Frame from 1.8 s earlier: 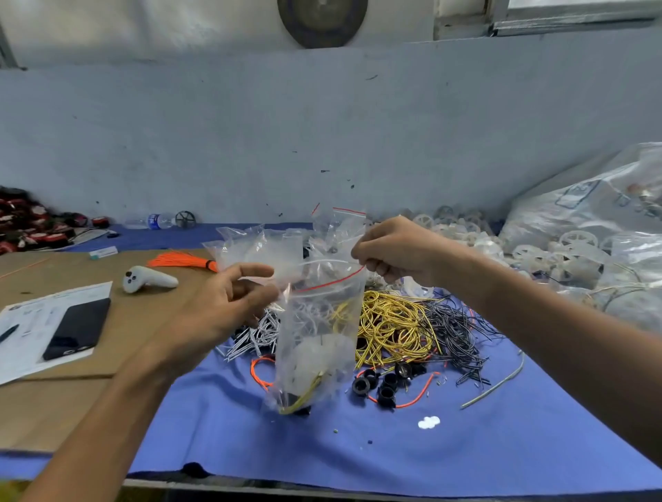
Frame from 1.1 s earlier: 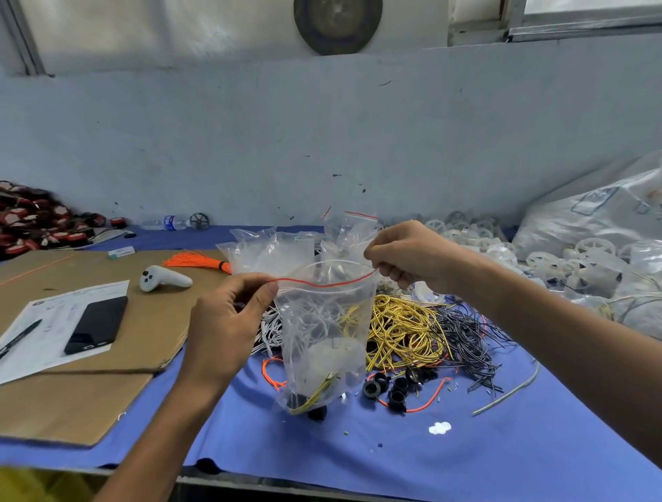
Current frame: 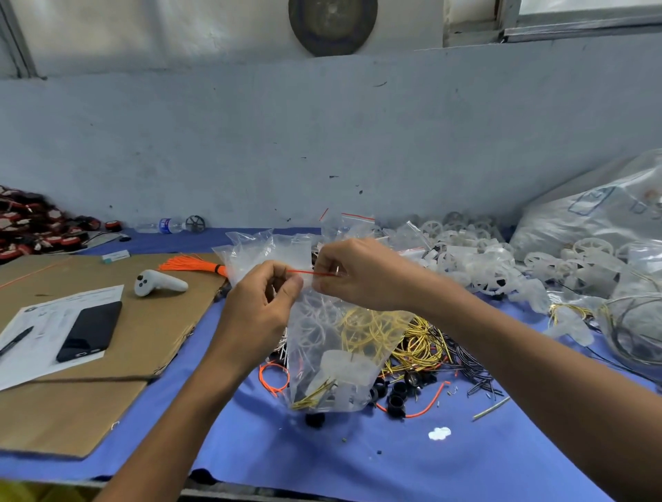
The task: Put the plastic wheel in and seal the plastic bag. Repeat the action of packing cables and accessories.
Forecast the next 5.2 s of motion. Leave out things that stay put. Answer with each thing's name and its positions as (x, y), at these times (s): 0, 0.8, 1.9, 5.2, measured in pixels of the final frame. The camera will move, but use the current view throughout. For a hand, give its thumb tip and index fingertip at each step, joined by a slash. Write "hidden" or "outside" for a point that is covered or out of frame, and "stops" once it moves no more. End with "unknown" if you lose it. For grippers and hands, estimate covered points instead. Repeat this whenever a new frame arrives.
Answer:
clear zip bag of parts: (339, 347) (327, 346) (320, 328) hidden
left hand: (300, 277)/(299, 284) (306, 282)/(304, 277) (308, 266)/(305, 264) unknown
right hand: (311, 282)/(319, 282) (320, 282)/(327, 281) (359, 268)/(375, 272) unknown

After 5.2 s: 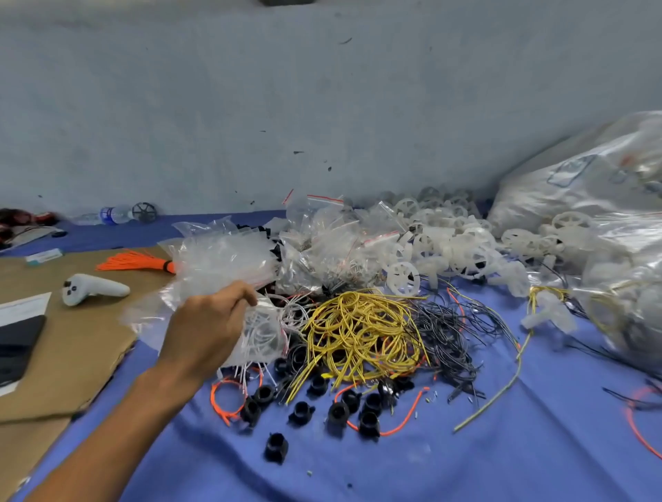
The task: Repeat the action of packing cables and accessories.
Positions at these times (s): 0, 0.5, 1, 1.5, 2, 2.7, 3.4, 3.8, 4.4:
coiled yellow cable: hidden hidden hidden hidden (388, 287) (300, 403) (291, 417) (261, 354) (218, 358)

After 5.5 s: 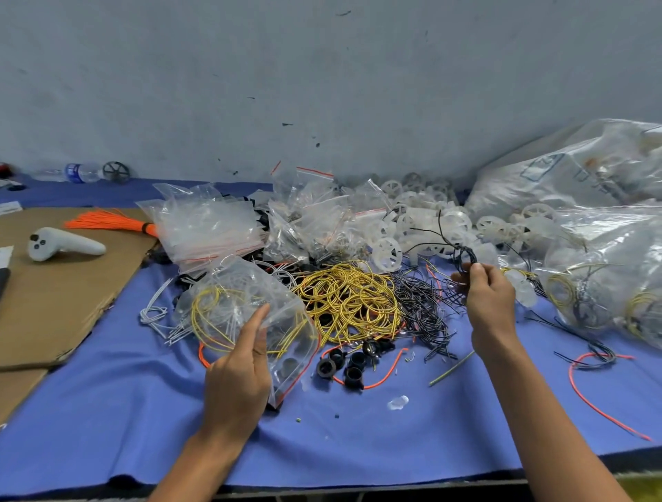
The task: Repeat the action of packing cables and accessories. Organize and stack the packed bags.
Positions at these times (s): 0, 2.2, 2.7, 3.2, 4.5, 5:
clear zip bag with red seal: (251, 319) (251, 292) (247, 303) (244, 314) hidden (235, 313)
coiled yellow cable: (217, 316) (209, 337) (209, 326) (210, 315) hidden (196, 318)
coiled white cable: (159, 314) (159, 314) (235, 314) (300, 314) hidden hidden
left hand: (262, 330)/(266, 304) (269, 370)/(268, 377) unknown
right hand: (475, 266)/(460, 268) (141, 308)/(155, 311) (151, 315)/(160, 305) (305, 290)/(303, 317) unknown

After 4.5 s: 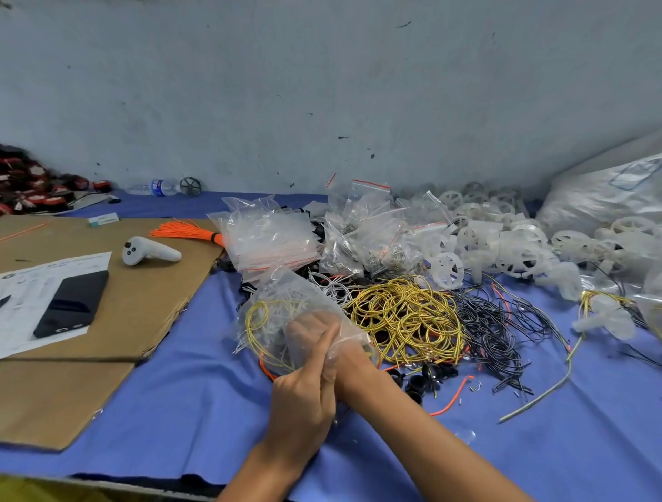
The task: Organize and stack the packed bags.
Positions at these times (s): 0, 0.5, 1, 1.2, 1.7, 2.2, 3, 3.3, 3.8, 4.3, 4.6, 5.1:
white plastic wheel: (447, 270) (447, 270) (447, 270) (447, 270) (447, 270) (447, 270) (460, 263) (426, 362) (359, 376) (309, 336) (312, 337) (307, 334)
white plastic wheel: hidden hidden hidden hidden hidden hidden (489, 268) (474, 398) (383, 417) (350, 425) (378, 375) (350, 358)

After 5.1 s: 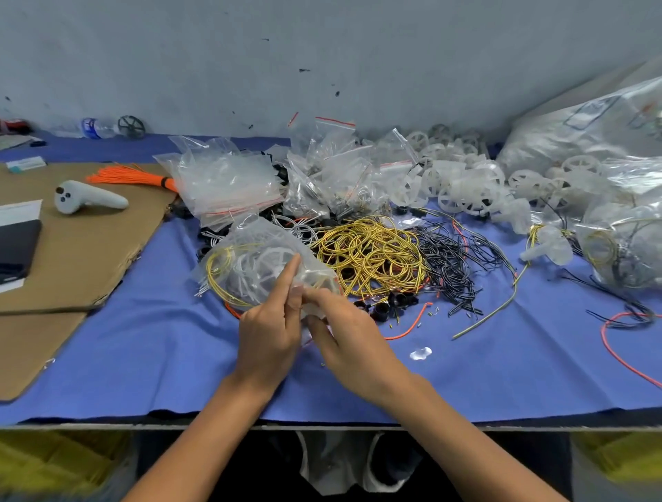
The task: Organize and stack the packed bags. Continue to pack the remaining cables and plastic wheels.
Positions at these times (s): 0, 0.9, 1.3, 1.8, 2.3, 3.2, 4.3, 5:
clear zip bag with red seal: (267, 269) (260, 255) (258, 264) (273, 250) (276, 209) (322, 293) (330, 285) (341, 287)
coiled yellow cable: (220, 272) (208, 274) (204, 267) (199, 245) (248, 254) hidden (321, 314) (337, 306)
coiled black cable: hidden hidden hidden hidden hidden hidden (290, 336) (311, 338)
black plastic cap: hidden hidden hidden hidden hidden hidden (319, 342) (345, 340)
white plastic wheel: (316, 290) hidden hidden (285, 254) hidden hidden hidden hidden
small bag of accessories: (391, 166) (391, 166) (391, 166) (386, 159) (417, 96) hidden hidden hidden
left hand: (294, 282)/(291, 252) (318, 254)/(323, 221) (287, 255)/(278, 226) (277, 237)/(278, 222) (271, 129)/(270, 141) (340, 170)/(342, 184) (275, 202)/(279, 200) (277, 196)/(270, 170)
right hand: (313, 319)/(295, 295) (286, 290)/(279, 280) (319, 275)/(301, 276) (389, 174)/(387, 175) outside/(439, 5) (308, 284)/(301, 269) (361, 204)/(374, 236) (285, 200)/(295, 197)

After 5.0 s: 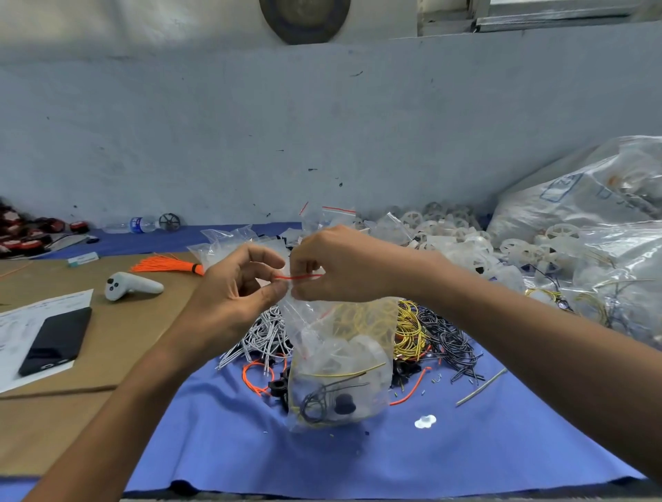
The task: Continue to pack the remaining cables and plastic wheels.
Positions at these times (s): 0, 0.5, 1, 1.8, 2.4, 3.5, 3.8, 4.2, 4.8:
clear zip bag with red seal: (339, 357) (341, 356) (340, 358) (333, 360) (337, 362) (343, 357) (344, 359) (516, 309) (623, 274)
coiled yellow cable: (336, 374) (339, 379) (337, 388) (335, 395) (342, 400) (345, 393) (347, 391) (475, 313) hidden
coiled black cable: (316, 404) (315, 405) (311, 409) (308, 414) (312, 414) (319, 412) (321, 410) (498, 354) hidden
black plastic cap: (344, 405) (343, 409) (338, 416) (335, 418) (338, 421) (346, 419) (353, 416) (532, 362) hidden
left hand: (287, 285)/(282, 267) (295, 290)/(295, 288) (304, 299)/(302, 299) (372, 290)/(364, 270) (375, 291)/(372, 294) (279, 301)/(274, 303) (316, 293)/(315, 301) (310, 309)/(311, 296) (316, 313)/(319, 313)
right hand: (293, 288)/(300, 284) (299, 294)/(311, 290) (330, 300)/(342, 291) (373, 282)/(384, 285) (379, 290)/(388, 295) (406, 287)/(413, 295) (375, 371)/(369, 347) (566, 280)/(552, 289) (520, 258)/(521, 247)

